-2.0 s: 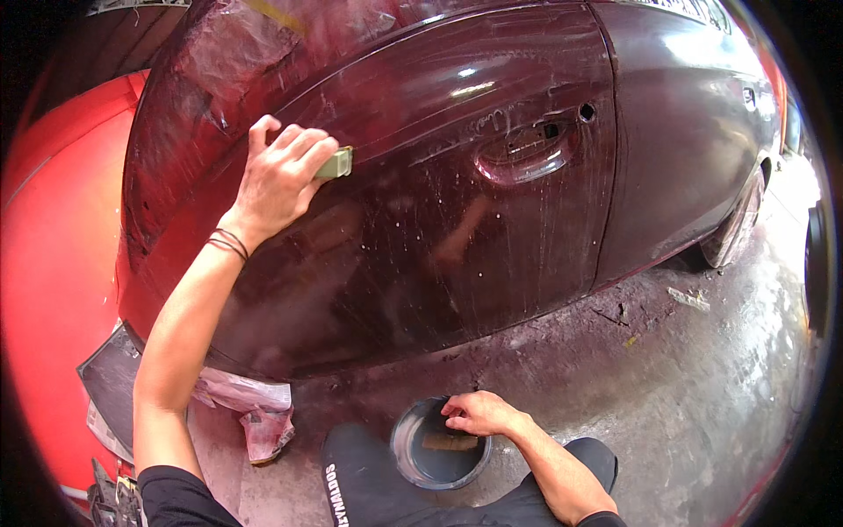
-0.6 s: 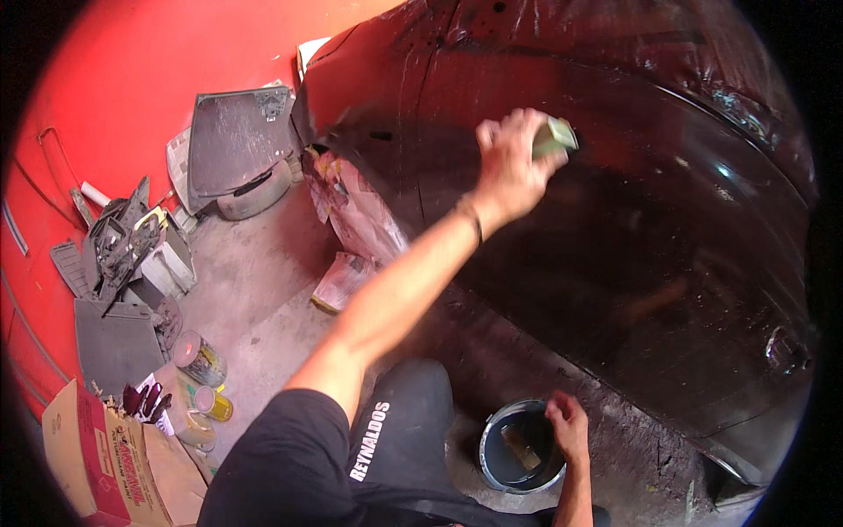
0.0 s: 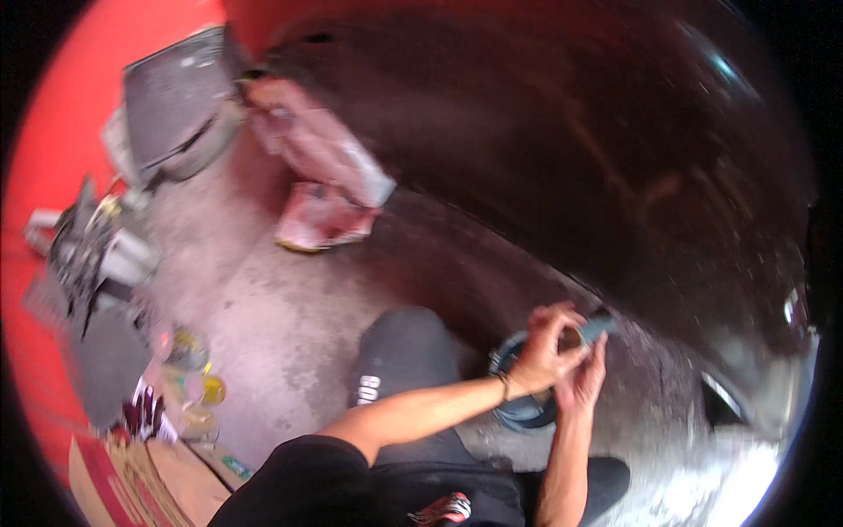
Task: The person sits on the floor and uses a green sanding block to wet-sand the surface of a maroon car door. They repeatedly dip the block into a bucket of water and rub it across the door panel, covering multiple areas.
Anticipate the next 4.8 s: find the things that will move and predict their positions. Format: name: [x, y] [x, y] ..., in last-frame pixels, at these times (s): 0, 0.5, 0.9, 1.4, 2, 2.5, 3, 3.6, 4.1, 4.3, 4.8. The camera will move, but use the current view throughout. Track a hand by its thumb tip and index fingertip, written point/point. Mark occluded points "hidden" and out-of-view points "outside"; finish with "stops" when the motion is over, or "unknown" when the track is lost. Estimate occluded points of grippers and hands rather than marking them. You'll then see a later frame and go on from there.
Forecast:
green sanding block: [589, 331] [582, 341] [572, 345] [578, 341] [583, 344] [573, 343] [623, 259] [676, 22] outside outside outside
left hand: [577, 347]/[574, 322] [570, 330]/[581, 317] [566, 323]/[586, 314] [564, 319]/[583, 321] [568, 319]/[592, 323] [558, 322]/[576, 337] [555, 337]/[551, 317] [538, 334]/[531, 326] [530, 324]/[535, 313] [525, 322]/[529, 311] [539, 317]/[541, 305]
right hand: [604, 335]/[584, 320] [572, 344]/[597, 338] [557, 354]/[587, 348] [567, 347]/[598, 343] [572, 350]/[598, 348] [555, 349]/[587, 343] [513, 379]/[532, 370] [688, 50]/[686, 1] outside outside outside

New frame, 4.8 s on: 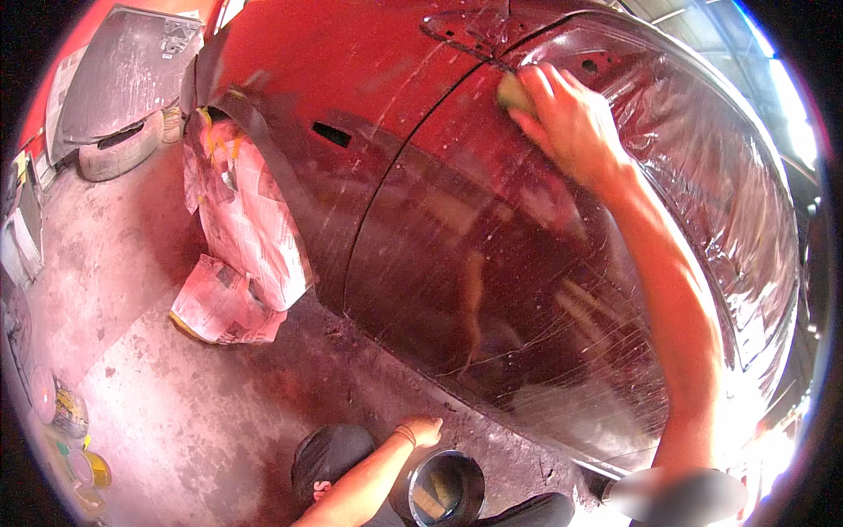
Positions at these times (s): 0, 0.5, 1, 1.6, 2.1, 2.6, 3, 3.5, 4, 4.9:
green sanding block: [515, 94] [495, 70] [509, 58] [604, 126] [627, 141] [588, 106] [624, 144] [593, 115] [497, 115] [423, 111]
left hand: [438, 435]/[436, 424] [435, 431]/[428, 424] [425, 430]/[421, 417] [411, 432]/[407, 422] [417, 427]/[413, 419] [429, 434]/[425, 422] [422, 423]/[415, 417] [422, 420]/[415, 413] [430, 419]/[424, 414] [421, 417]/[414, 410]
right hand: [519, 112]/[530, 86] [501, 90]/[512, 64] [511, 77]/[527, 56] [602, 144]/[619, 131] [623, 154]/[636, 138] [582, 118]/[602, 106] [625, 159]/[638, 144] [591, 127]/[605, 114] [493, 129]/[511, 106] [429, 127]/[439, 106]

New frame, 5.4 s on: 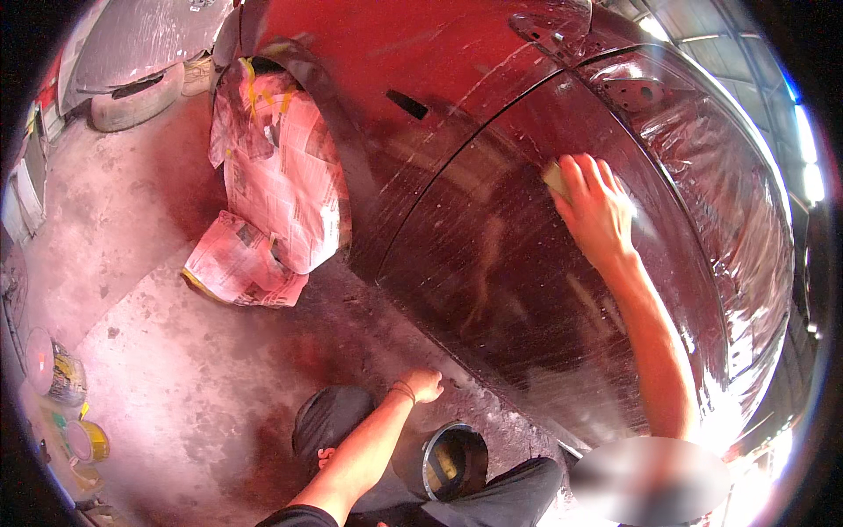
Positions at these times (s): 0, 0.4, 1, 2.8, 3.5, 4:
green sanding block: [557, 179] [567, 194] [622, 266] [669, 225] [670, 208] [664, 250]
left hand: [441, 389]/[433, 384] [449, 393]/[440, 388] [435, 391]/[429, 386] [437, 399]/[433, 388] [509, 493]/[517, 495] [646, 476]/[629, 474]
right hand: [555, 191]/[562, 162] [567, 204]/[570, 175] [620, 282]/[626, 244] [662, 237]/[677, 212] [666, 223]/[681, 203] [664, 263]/[678, 241]

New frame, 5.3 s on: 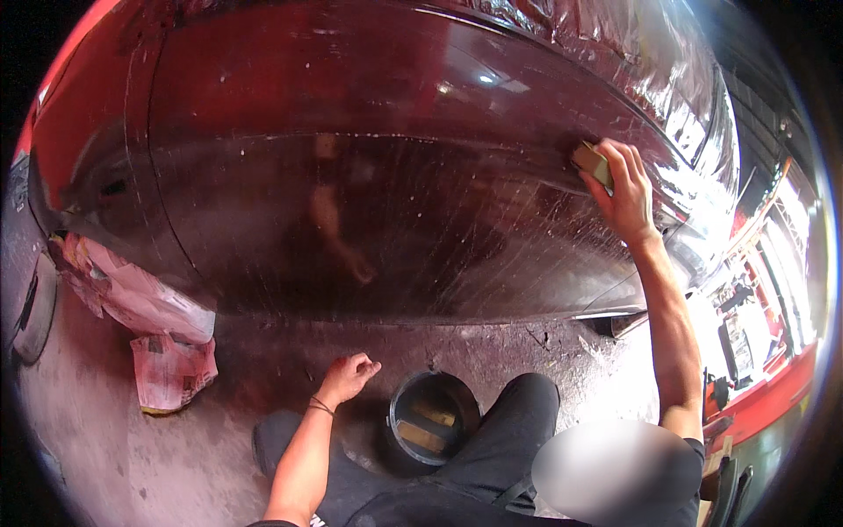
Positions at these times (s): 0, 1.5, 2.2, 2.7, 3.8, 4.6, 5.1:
green sanding block: [594, 163] [354, 80] [510, 141] [567, 184] [555, 161] [543, 126] [496, 65]
left hand: [377, 363]/[366, 368] [400, 336]/[399, 335] [413, 240]/[323, 191] [420, 232]/[337, 181] [423, 232]/[358, 189] [429, 231]/[361, 190] [438, 233]/[372, 189]
right hand: [561, 164]/[569, 128] [364, 94]/[377, 72] [524, 154]/[532, 121] [578, 189]/[575, 172] [560, 173]/[560, 143] [549, 142]/[552, 109] [504, 86]/[504, 50]

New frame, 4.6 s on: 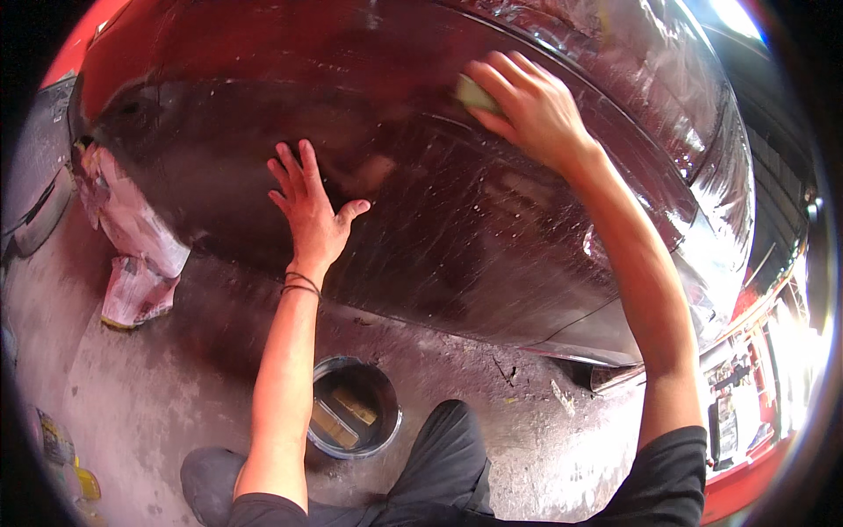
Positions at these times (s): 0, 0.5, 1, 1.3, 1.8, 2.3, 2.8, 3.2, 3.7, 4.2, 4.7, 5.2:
green sanding block: [477, 94] [427, 34] [418, 5] [424, 59] [417, 88] [364, 89] [339, 75] [303, 36] [351, 61] [374, 32] [370, 28] [356, 23]
right hand: [487, 113]/[485, 75] [434, 54]/[433, 20] [421, 25]/outside [426, 65]/[411, 28] [416, 92]/[390, 55] [366, 99]/[346, 68] [340, 85]/[319, 56] [308, 45]/[294, 20] [359, 68]/[334, 38] [381, 44]/[365, 10] [378, 41]/[372, 11] [373, 40]/[367, 10]

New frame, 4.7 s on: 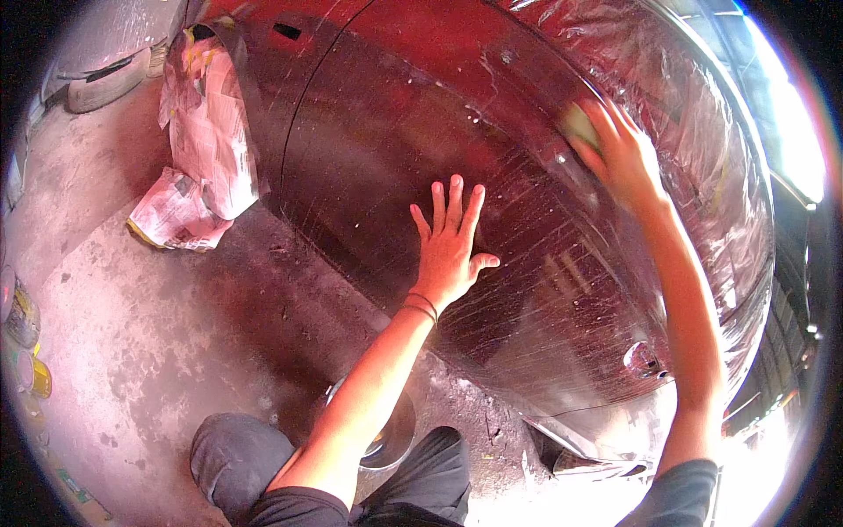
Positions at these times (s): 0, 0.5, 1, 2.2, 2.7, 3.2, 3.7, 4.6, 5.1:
green sanding block: [580, 124] [572, 112] [551, 78] hidden [397, 380] [545, 70] [503, 40] [503, 47] [497, 32]
right hand: [579, 138]/[589, 111] [576, 136]/[586, 108] [555, 98]/[566, 72] [342, 434]/[342, 427] [388, 374]/[408, 382] [545, 84]/[561, 62] [528, 54]/[532, 30] [513, 58]/[516, 33] [502, 46]/[509, 23]

